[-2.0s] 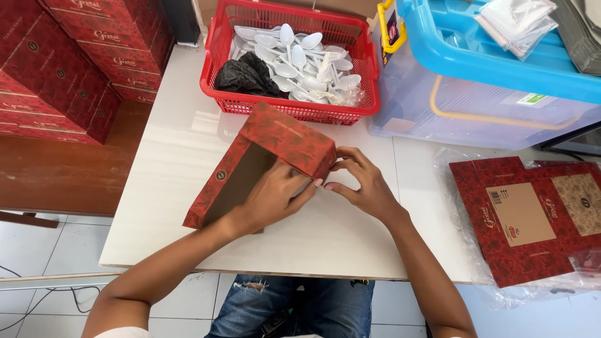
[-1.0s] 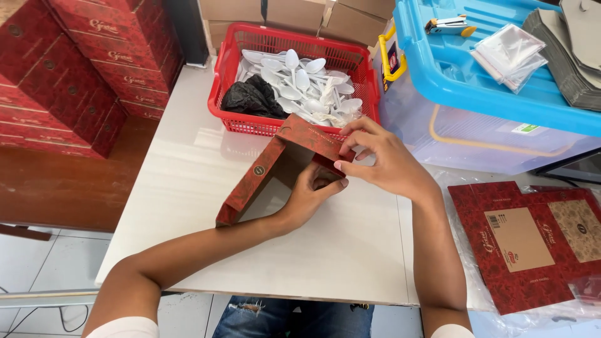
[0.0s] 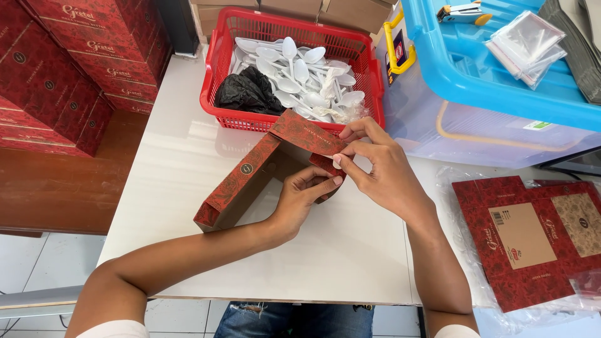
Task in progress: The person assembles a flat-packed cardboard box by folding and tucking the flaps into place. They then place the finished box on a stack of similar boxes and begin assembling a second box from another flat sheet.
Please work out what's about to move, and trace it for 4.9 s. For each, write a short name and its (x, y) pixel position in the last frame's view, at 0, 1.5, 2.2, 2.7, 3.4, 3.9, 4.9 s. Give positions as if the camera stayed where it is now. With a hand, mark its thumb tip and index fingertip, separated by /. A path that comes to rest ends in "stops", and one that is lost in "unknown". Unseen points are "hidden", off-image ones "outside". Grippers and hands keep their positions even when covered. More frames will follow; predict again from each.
red patterned cardboard box: (276, 166) (285, 164) (282, 178) (323, 194) (346, 175) (366, 150) (343, 139)
left hand: (340, 181)/(338, 177) (339, 177)/(338, 167) (340, 182)/(332, 162) (329, 259)/(319, 251) (331, 119)/(351, 85) (338, 115)/(349, 70) (319, 85)/(331, 65)
right hand: (337, 158)/(340, 165) (341, 165)/(344, 170) (358, 207)/(342, 190) (421, 188)/(392, 181) (369, 188)/(425, 151) (398, 138)/(439, 97) (388, 115)/(397, 85)

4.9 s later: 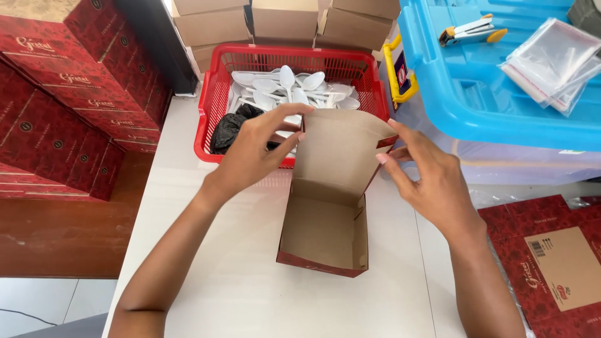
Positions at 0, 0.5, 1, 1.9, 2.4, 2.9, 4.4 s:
red patterned cardboard box: (331, 191) (328, 194) (310, 216) (320, 202) (310, 211) (296, 239) (275, 279)
left hand: (300, 134)/(310, 114) (292, 136)/(296, 131) (358, 194)/(360, 176) (345, 181)/(340, 179) (340, 183)/(340, 170) (342, 225)/(347, 205) (358, 314)/(357, 307)
right hand: (381, 159)/(389, 126) (378, 168)/(377, 146) (351, 182)/(345, 164) (365, 173)/(359, 173) (356, 182)/(360, 177) (341, 225)/(354, 198) (360, 311)/(364, 313)

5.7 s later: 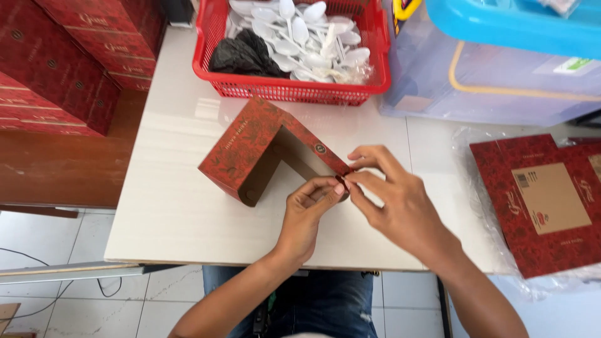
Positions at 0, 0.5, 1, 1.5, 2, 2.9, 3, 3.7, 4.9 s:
red patterned cardboard box: (270, 152) (271, 149) (279, 146) (350, 109) (344, 81) (361, 83) (362, 84) (359, 91) (359, 103)
left hand: (340, 186)/(342, 183) (317, 191)/(341, 184) (332, 192)/(338, 184) (346, 50)/(344, 34) (335, 39)/(338, 20) (343, 48)/(345, 21) (342, 50)/(345, 20) (341, 45)/(341, 27) (337, 57)/(347, 35)
right hand: (348, 181)/(348, 184) (347, 191)/(342, 181) (366, 147)/(364, 137) (365, 67)/(361, 71) (349, 53)/(350, 50) (352, 46)/(351, 45) (351, 45)/(351, 44) (344, 48)/(345, 54) (348, 53)/(346, 49)

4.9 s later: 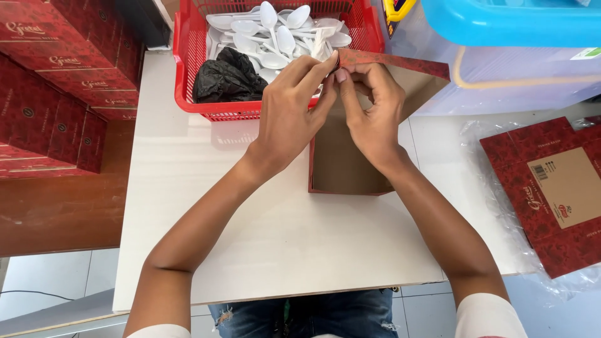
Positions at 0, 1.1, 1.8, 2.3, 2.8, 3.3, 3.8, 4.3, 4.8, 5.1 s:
red patterned cardboard box: (362, 124) (376, 118) (364, 121) (374, 125) (350, 151) (336, 147) (328, 142) (342, 142) (351, 143) (361, 133)
left hand: (332, 77)/(340, 54) (338, 74)/(343, 54) (329, 71)/(338, 50) (334, 73)/(336, 51) (320, 80)/(317, 74) (297, 72)/(298, 71) (298, 75)/(288, 68) (303, 85)/(299, 73) (320, 98)/(328, 80) (317, 91)/(322, 82)
right hand: (344, 72)/(341, 67) (346, 71)/(345, 71) (340, 68)/(336, 68) (343, 75)/(338, 73) (415, 150)/(431, 157) (380, 118)/(403, 103) (365, 130)/(390, 99) (364, 151)/(363, 151) (330, 86)/(330, 81) (331, 83)/(329, 84)

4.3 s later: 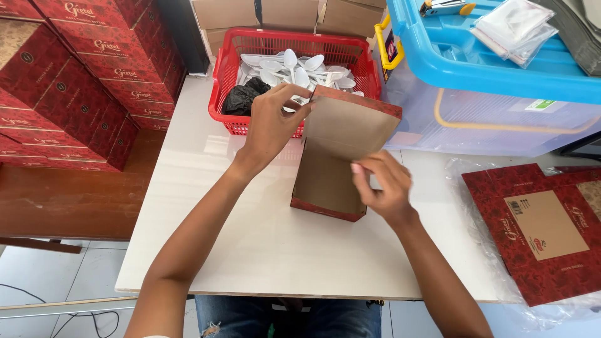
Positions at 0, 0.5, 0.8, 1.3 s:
red patterned cardboard box: (340, 153) (347, 153) (356, 145) (357, 142)
left hand: (313, 105)/(311, 96) (325, 115)/(333, 101) (324, 110)/(328, 103) (333, 101)/(332, 91)
right hand: (357, 160)/(357, 160) (334, 107)/(334, 103) (335, 104)/(333, 105) (335, 101)/(333, 103)

